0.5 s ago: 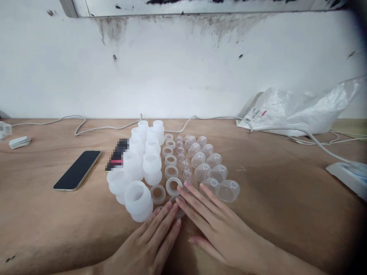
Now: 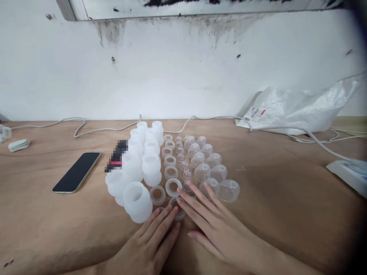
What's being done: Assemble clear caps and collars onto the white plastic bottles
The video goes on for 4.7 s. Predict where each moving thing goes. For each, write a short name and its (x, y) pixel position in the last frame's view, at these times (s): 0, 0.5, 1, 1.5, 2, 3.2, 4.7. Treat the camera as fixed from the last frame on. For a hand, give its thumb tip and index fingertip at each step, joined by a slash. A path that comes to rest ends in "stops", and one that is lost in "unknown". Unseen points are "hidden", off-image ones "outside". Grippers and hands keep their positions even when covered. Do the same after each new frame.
translucent screw collar: (177, 208) (177, 208) (180, 206) (181, 208) (184, 168) (178, 153) (176, 162)
clear silicone nipple: (208, 208) (208, 208) (208, 207) (217, 213) (204, 173) (183, 154) (183, 163)
left hand: (174, 272)/(182, 225) (174, 267)/(184, 230) (180, 234)/(186, 217) (178, 218)/(178, 212) (179, 175)/(181, 180) (179, 152)/(176, 156) (168, 160)/(184, 151)
right hand: (190, 227)/(176, 201) (224, 205)/(216, 199) (213, 215)/(206, 208) (228, 217)/(220, 214) (205, 179)/(202, 171) (178, 165)/(180, 151) (183, 161)/(185, 169)

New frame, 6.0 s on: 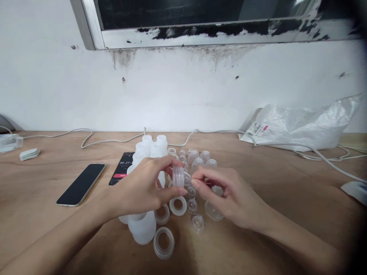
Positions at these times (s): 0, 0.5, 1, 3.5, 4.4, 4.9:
translucent screw collar: (178, 178) (177, 176) (177, 175) (199, 166) (199, 176) (197, 179)
clear silicone nipple: (186, 179) (187, 178) (188, 177) (210, 166) (209, 176) (207, 181)
white plastic bottle: (142, 227) (142, 227) (142, 227) hidden (173, 180) (173, 182)
right hand: (192, 180)/(201, 193) (195, 177)/(200, 189) (192, 179)/(194, 179) (204, 179)/(198, 157) (201, 191)/(198, 169) (200, 193)/(193, 173)

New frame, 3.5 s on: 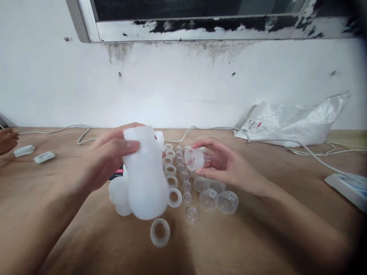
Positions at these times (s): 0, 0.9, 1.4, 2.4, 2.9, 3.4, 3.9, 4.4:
translucent screw collar: (193, 159) (193, 169) (191, 172) (190, 172) (191, 171) stops
clear silicone nipple: (204, 159) (203, 168) (200, 173) (200, 172) (200, 169) (199, 168) (200, 171) (201, 171)
right hand: (198, 171)/(193, 150) (195, 182)/(192, 162) (193, 184)/(187, 166) (192, 184)/(186, 164) (191, 185)/(186, 162) (190, 181)/(185, 161) (190, 171)/(186, 165) (193, 154)/(192, 188)

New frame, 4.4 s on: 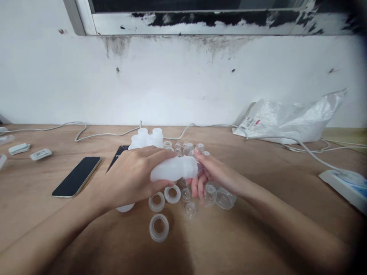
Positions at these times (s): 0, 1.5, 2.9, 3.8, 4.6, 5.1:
left hand: (171, 180)/(175, 156) (168, 176)/(170, 151) (172, 180)/(175, 160) (173, 185)/(175, 161) (172, 177)/(176, 147) (167, 174)/(172, 154)
right hand: (192, 151)/(190, 185) (190, 171)/(185, 178) (187, 177)/(184, 159) (185, 184)/(183, 164) (186, 174)/(182, 158) (184, 176)/(183, 165)

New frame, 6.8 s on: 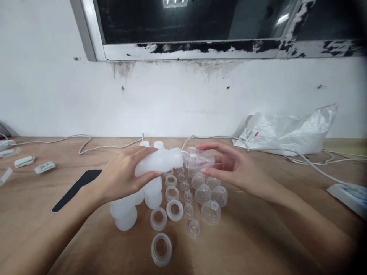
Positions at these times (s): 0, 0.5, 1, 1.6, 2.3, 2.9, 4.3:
translucent screw collar: (177, 158) (183, 164) (183, 167) (186, 170) (186, 171) (201, 162) (232, 145)
clear silicone nipple: (188, 157) (194, 164) (194, 166) (197, 169) (197, 171) (213, 159) (236, 140)
white plastic bottle: (155, 163) (160, 167) (160, 170) (163, 173) (166, 175) (174, 170) (227, 155)
clear dome cap: (200, 160) (198, 164) (197, 167) (200, 169) (201, 171) (217, 159) (237, 140)
left hand: (160, 171)/(158, 152) (163, 176)/(163, 156) (165, 180)/(165, 160) (165, 183)/(168, 161) (167, 185)/(168, 162) (174, 188)/(173, 156) (160, 173)/(160, 149)
right hand: (203, 171)/(197, 151) (197, 176)/(193, 155) (196, 178)/(195, 160) (199, 184)/(198, 164) (192, 186)/(195, 164) (209, 173)/(207, 150) (230, 145)/(235, 135)

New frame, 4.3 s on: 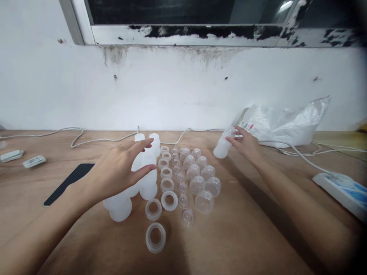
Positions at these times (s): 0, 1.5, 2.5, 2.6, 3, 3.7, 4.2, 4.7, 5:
left hand: (154, 165)/(154, 140) (147, 161)/(148, 151) (160, 237)/(170, 231) (161, 240)/(172, 231) (160, 263)/(173, 226) (159, 274)/(175, 232) (160, 272)/(175, 232) (172, 230)/(178, 206) (173, 211)/(174, 196)
right hand: (226, 137)/(231, 127) (224, 139)/(231, 126) (190, 238)/(177, 224) (192, 245)/(176, 233) outside/(173, 244) outside/(173, 257) outside/(174, 259) (196, 230)/(190, 210) (193, 222)/(188, 216)

